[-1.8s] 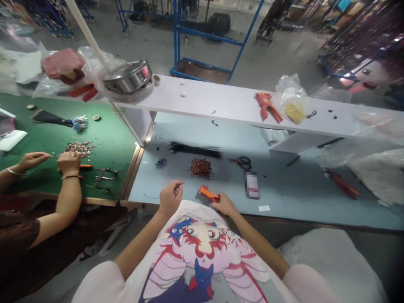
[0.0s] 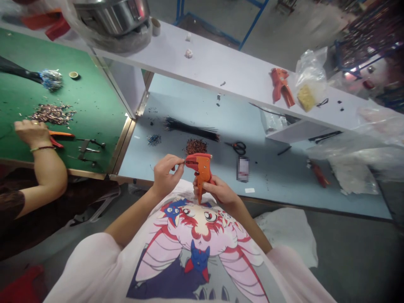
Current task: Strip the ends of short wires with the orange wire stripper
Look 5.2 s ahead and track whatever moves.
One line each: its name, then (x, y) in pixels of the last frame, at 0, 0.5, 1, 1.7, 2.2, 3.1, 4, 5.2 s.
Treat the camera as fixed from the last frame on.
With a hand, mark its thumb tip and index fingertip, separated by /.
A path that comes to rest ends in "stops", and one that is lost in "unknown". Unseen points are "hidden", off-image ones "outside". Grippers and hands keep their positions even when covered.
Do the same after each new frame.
short black wire: (161, 173) (163, 172) (174, 175) (177, 175) (177, 172) (161, 171) (156, 171) (152, 167)
left hand: (182, 164)/(185, 164) (182, 163)/(184, 162) (193, 169)/(194, 169) (198, 171)/(199, 172) (197, 167)/(198, 168) (183, 160)/(184, 159) (185, 168)/(189, 166) (178, 163)/(180, 164)
right hand: (202, 185)/(195, 184) (209, 177)/(199, 178) (205, 178)/(198, 180) (207, 178)/(202, 185) (203, 170)/(204, 183) (207, 179)/(202, 177) (206, 187)/(202, 189) (201, 180)/(202, 175)

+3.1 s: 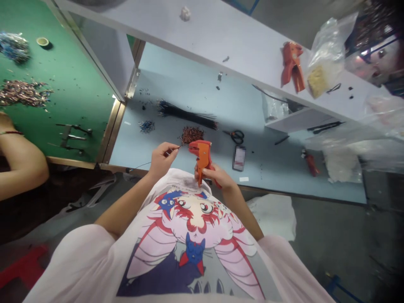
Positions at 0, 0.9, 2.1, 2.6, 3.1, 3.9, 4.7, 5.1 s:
orange wire stripper: (203, 158) (202, 167) (195, 165) (202, 159) (202, 162) (201, 162) (201, 162) (195, 165)
short black wire: (153, 162) (147, 162) (143, 158) (145, 156) (148, 158) (149, 160) (150, 163) (144, 156)
left hand: (178, 150)/(179, 149) (179, 159)/(183, 157) (172, 154)/(174, 154) (176, 151)/(177, 151) (180, 155)/(182, 154) (181, 155)/(183, 155) (179, 155)/(181, 155) (174, 156)/(176, 156)
right hand: (202, 171)/(197, 169) (200, 179)/(197, 181) (197, 170)/(198, 164) (202, 169)/(195, 163) (202, 178)/(195, 169) (198, 176)/(196, 175) (201, 175)/(197, 173) (199, 169)/(200, 163)

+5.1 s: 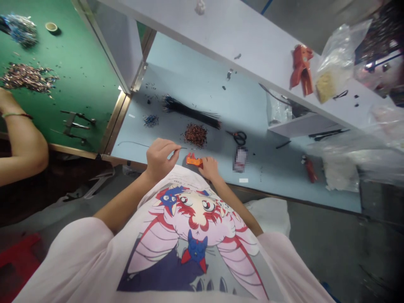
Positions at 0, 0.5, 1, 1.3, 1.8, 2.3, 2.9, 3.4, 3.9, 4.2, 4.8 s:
orange wire stripper: (196, 162) (194, 162) (194, 162) (194, 162) (194, 161) (171, 135) hidden hidden (157, 141) (165, 140) (191, 144)
short black wire: (148, 147) (152, 150) (142, 151) (155, 152) (158, 148) (152, 146) (155, 153) (157, 155) (160, 156) (162, 154) (151, 158)
left hand: (178, 150)/(180, 150) (182, 152)/(184, 151) (161, 147)/(163, 147) (172, 147)/(174, 147) (173, 143)/(174, 142) (168, 139)/(169, 139) (176, 146)/(176, 147) (180, 150)/(181, 150) (182, 152)/(184, 151) (183, 150)/(184, 150) (172, 148)/(173, 149)
right hand: (200, 166)/(201, 161) (195, 155)/(196, 148) (208, 152)/(206, 153) (201, 148)/(199, 142) (199, 167)/(198, 160) (198, 147)/(187, 148) (190, 152)/(181, 154) (193, 160)/(184, 158) (192, 161)/(186, 164) (189, 157)/(189, 164) (195, 147)/(191, 151)

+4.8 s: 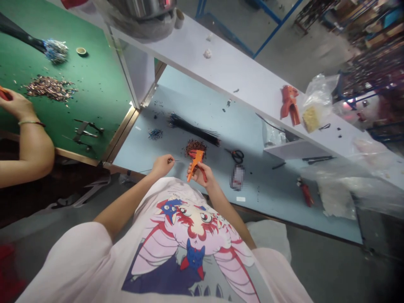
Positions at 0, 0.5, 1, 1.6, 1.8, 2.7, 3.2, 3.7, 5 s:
orange wire stripper: (196, 162) (206, 163) (199, 170) (199, 168) (199, 166) (205, 171) (209, 174) (202, 176) (169, 165)
short black wire: (152, 169) (161, 167) (168, 170) (170, 170) (171, 170) (139, 165) (169, 152) hidden (133, 166)
left hand: (174, 162)/(175, 163) (182, 159)/(180, 158) (189, 166)/(186, 167) (192, 169)/(188, 170) (192, 170)/(189, 170) (154, 163)/(155, 163) (180, 151)/(181, 151) unknown
right hand: (195, 163)/(191, 165) (201, 176)/(197, 171) (200, 180)/(191, 177) (200, 179)/(195, 181) (199, 176)/(195, 181) (202, 179)/(205, 178) (206, 181)/(208, 180) (201, 183)/(204, 182) (174, 175)/(174, 167)

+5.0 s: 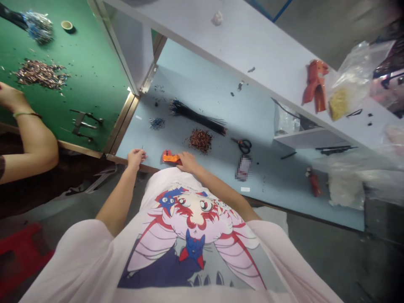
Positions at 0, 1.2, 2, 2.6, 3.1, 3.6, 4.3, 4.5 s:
orange wire stripper: (172, 158) (180, 157) (224, 166) (220, 173) (217, 173) (216, 172) (210, 173) (211, 167)
short black wire: (136, 157) (137, 154) (170, 160) (170, 163) (167, 163) (166, 163) (168, 161) (171, 158)
left hand: (145, 151)/(143, 151) (147, 147)/(146, 148) (192, 162)/(198, 159) (194, 164)/(199, 161) (193, 162)/(198, 161) (192, 162)/(196, 161) (190, 156)/(192, 156) (191, 154)/(193, 153)
right hand: (177, 166)/(178, 158) (184, 165)/(183, 159) (220, 184)/(212, 170) (219, 193)/(207, 180) (218, 192)/(203, 181) (215, 189)/(202, 183) (207, 180)/(202, 183) (208, 176)/(206, 180)

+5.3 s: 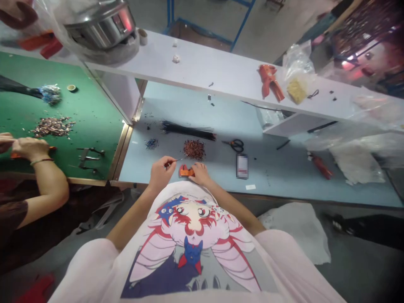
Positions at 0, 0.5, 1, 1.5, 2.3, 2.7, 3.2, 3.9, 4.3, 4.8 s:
orange wire stripper: (188, 173) (185, 171) (189, 173) (197, 166) (199, 171) (199, 171) (198, 167) (190, 173) stops
short black wire: (161, 167) (169, 177) (156, 170) (159, 170) (157, 174) (158, 175) (158, 171) (158, 166) (162, 171) (163, 176)
left hand: (175, 163)/(176, 163) (181, 175)/(182, 177) (167, 167)/(168, 167) (174, 164)/(175, 164) (176, 167)/(179, 166) (177, 167)/(179, 167) (172, 163)/(175, 163) (173, 162)/(175, 162) (179, 166)/(180, 166) (178, 172)/(179, 174)
right hand: (190, 175)/(191, 168) (189, 172)/(189, 176) (194, 179)/(195, 173) (198, 174)/(191, 171) (200, 181)/(193, 179) (198, 181)/(195, 184) (199, 177)/(194, 175) (193, 176)/(193, 170) (188, 165)/(186, 160) (192, 164)/(191, 167)

